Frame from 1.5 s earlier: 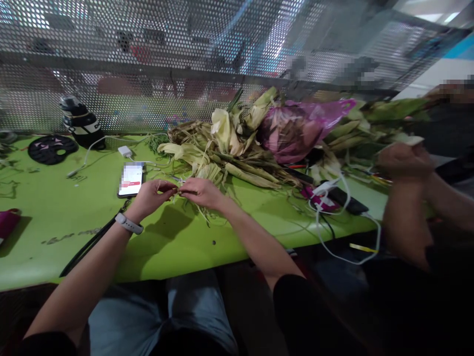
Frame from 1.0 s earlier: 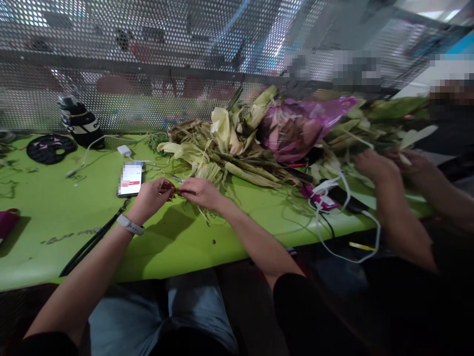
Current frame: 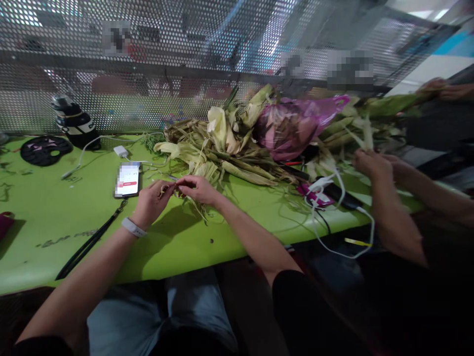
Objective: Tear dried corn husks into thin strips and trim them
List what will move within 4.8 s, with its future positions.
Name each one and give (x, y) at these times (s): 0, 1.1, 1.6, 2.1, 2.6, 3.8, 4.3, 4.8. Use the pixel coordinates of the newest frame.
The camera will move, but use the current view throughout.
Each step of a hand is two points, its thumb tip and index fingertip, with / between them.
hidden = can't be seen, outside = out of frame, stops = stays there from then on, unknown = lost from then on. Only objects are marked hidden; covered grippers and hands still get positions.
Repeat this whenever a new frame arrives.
left hand: (174, 188)/(174, 186) (167, 191)/(172, 194) (165, 194)/(167, 198) (164, 197)/(167, 200) (175, 198)/(171, 202) (179, 201)/(178, 201) (175, 191)/(173, 193) (175, 189)/(175, 190)
right hand: (179, 189)/(174, 187) (185, 188)/(185, 188) (185, 190)/(185, 190) (185, 189)/(185, 189) (184, 191)/(184, 191) (182, 195)/(172, 189) stops

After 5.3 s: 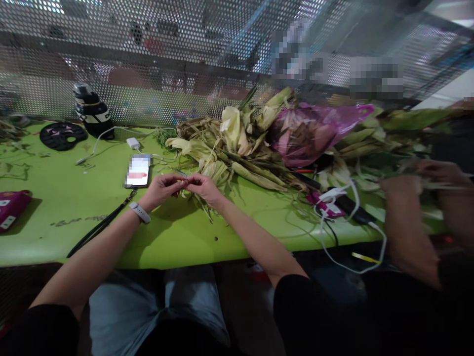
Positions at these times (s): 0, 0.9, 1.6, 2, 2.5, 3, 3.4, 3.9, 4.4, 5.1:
left hand: (185, 184)/(187, 182) (179, 187)/(181, 181) (181, 188)/(190, 184) (183, 188)/(187, 187) (182, 185)/(184, 184) (182, 182)/(182, 185) (179, 176)/(175, 178) (184, 181)/(178, 190) (175, 176)/(169, 186) (180, 181)/(176, 190)
right hand: (183, 186)/(185, 184) (185, 184)/(186, 186) (186, 192)/(186, 189) (186, 191)/(187, 190) (186, 186)/(187, 182) (186, 182)/(186, 182) (186, 181)/(187, 180) (183, 184)/(184, 183) (191, 179)/(193, 181) (193, 169)/(194, 175)

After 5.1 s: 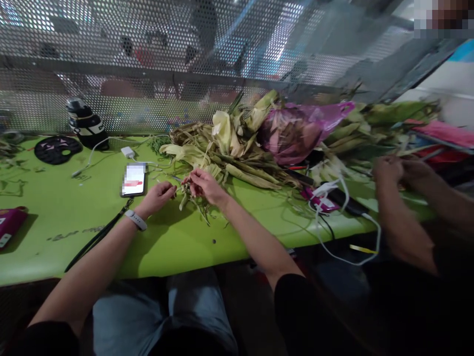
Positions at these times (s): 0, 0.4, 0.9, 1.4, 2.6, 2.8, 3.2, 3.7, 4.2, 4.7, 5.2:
small knotted bundle of corn husk strips: (182, 187) (180, 185) (183, 187) (180, 181) (167, 175) (168, 175) (165, 174) (162, 172) (164, 174) stops
left hand: (175, 188)/(172, 197) (173, 182)/(172, 192) (181, 189)/(179, 193) (176, 183)/(177, 185) (166, 175)/(165, 173) (166, 176)/(166, 172) (161, 174)/(163, 173) (160, 173)/(162, 171) (163, 175)/(164, 172) stops
right hand: (188, 175)/(189, 181) (185, 179)/(187, 183) (188, 177)/(190, 179) (184, 182)/(187, 177) (193, 189)/(195, 186) (192, 192)/(196, 190) (197, 185)/(200, 182) (189, 194)/(193, 186) (189, 194)/(192, 186) (189, 194)/(193, 189) (192, 194)/(195, 189)

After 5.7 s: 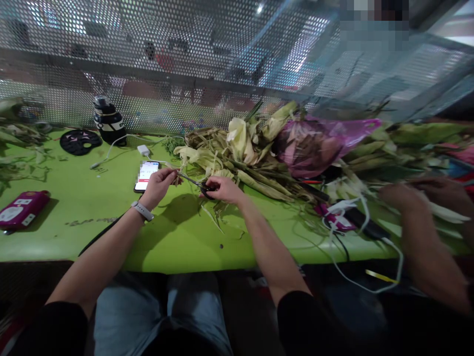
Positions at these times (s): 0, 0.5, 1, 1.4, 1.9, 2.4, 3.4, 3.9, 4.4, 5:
small knotted bundle of corn husk strips: (178, 174) (177, 174) (171, 169) (172, 169) (174, 170) (176, 172) (195, 180) (194, 178) (198, 181) (198, 185)
black-handled scissors: (201, 186) (202, 186) (202, 190) (199, 193) (199, 194) (199, 193) (211, 173) (212, 170) (211, 170) (208, 173)
left hand: (179, 174)/(180, 174) (178, 174)/(180, 174) (170, 168)/(170, 168) (171, 167)/(170, 167) (173, 169)/(173, 168) (175, 171)/(175, 169) (189, 183)/(184, 181) (189, 183)/(181, 177) (193, 188)/(190, 176) (195, 188)/(196, 184)
right hand: (204, 196)/(206, 192) (205, 194)/(207, 191) (199, 199)/(205, 196) (199, 201)/(204, 200) (198, 203)/(203, 201) (198, 202)/(203, 200) (200, 179)/(209, 174) (201, 178)/(211, 170) (201, 179)/(213, 169) (200, 183)/(210, 171)

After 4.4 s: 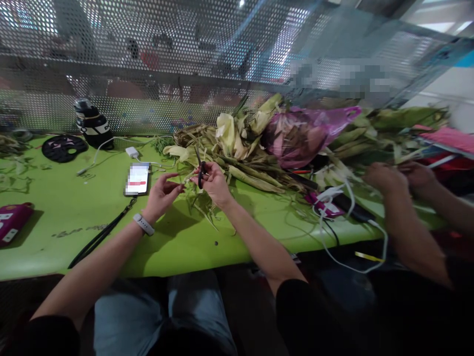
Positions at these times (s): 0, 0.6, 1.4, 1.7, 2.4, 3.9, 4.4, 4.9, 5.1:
small knotted bundle of corn husk strips: (188, 181) (189, 185) (189, 186) (189, 186) (188, 194) (176, 180) stops
black-handled scissors: (201, 169) (197, 172) (198, 172) (197, 172) (200, 175) (201, 183) (201, 187) stops
left hand: (184, 188)/(180, 177) (186, 189)/(187, 184) (186, 190)/(187, 186) (186, 190)/(188, 186) (177, 186)/(188, 186) (176, 182)/(175, 178) (179, 187)/(178, 182) stops
right hand: (191, 179)/(203, 168) (190, 183)/(200, 170) (190, 184)/(199, 171) (189, 185)/(200, 171) (194, 190)/(198, 175) (200, 194)/(202, 186) (200, 198)/(200, 191) stops

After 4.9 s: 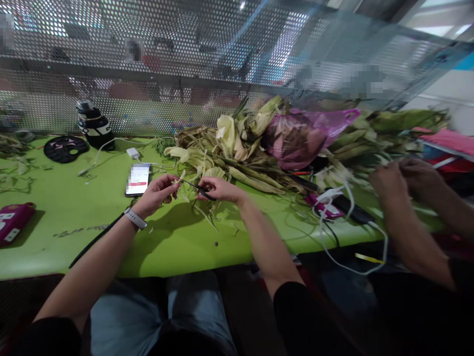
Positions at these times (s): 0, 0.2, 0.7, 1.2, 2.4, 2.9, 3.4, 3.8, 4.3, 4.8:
black-handled scissors: (199, 189) (199, 189) (197, 184) (196, 184) (189, 201) stops
left hand: (180, 186)/(179, 183) (180, 186)/(178, 182) (180, 184)/(175, 179) (176, 181)/(172, 176) (183, 188)/(184, 183) (183, 188)/(180, 182) (185, 190)/(181, 185) (179, 183)/(173, 178) (185, 192)/(183, 192) (184, 193)/(182, 193)
right hand: (198, 200)/(200, 192) (197, 200)/(199, 193) (193, 192)/(200, 187) (194, 193)/(199, 189) (197, 179)/(191, 177) (189, 186)/(186, 185) (190, 186)/(186, 185) (194, 181)/(192, 181) (190, 186)/(188, 185) (187, 190)/(186, 191)

